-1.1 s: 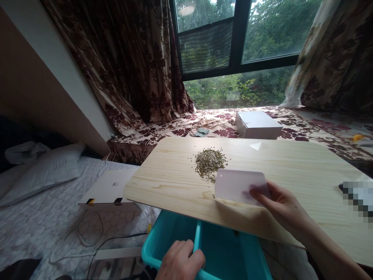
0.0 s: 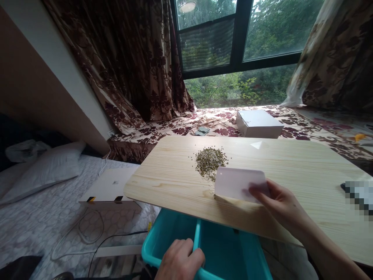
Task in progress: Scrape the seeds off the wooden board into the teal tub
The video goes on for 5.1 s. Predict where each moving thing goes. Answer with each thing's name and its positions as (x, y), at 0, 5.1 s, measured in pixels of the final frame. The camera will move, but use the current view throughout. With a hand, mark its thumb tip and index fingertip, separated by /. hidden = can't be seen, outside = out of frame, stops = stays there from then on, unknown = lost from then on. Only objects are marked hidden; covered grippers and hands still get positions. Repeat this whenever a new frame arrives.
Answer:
translucent white plastic scraper: (241, 184) (282, 193)
right hand: (248, 186)/(247, 185) (294, 203)/(282, 195)

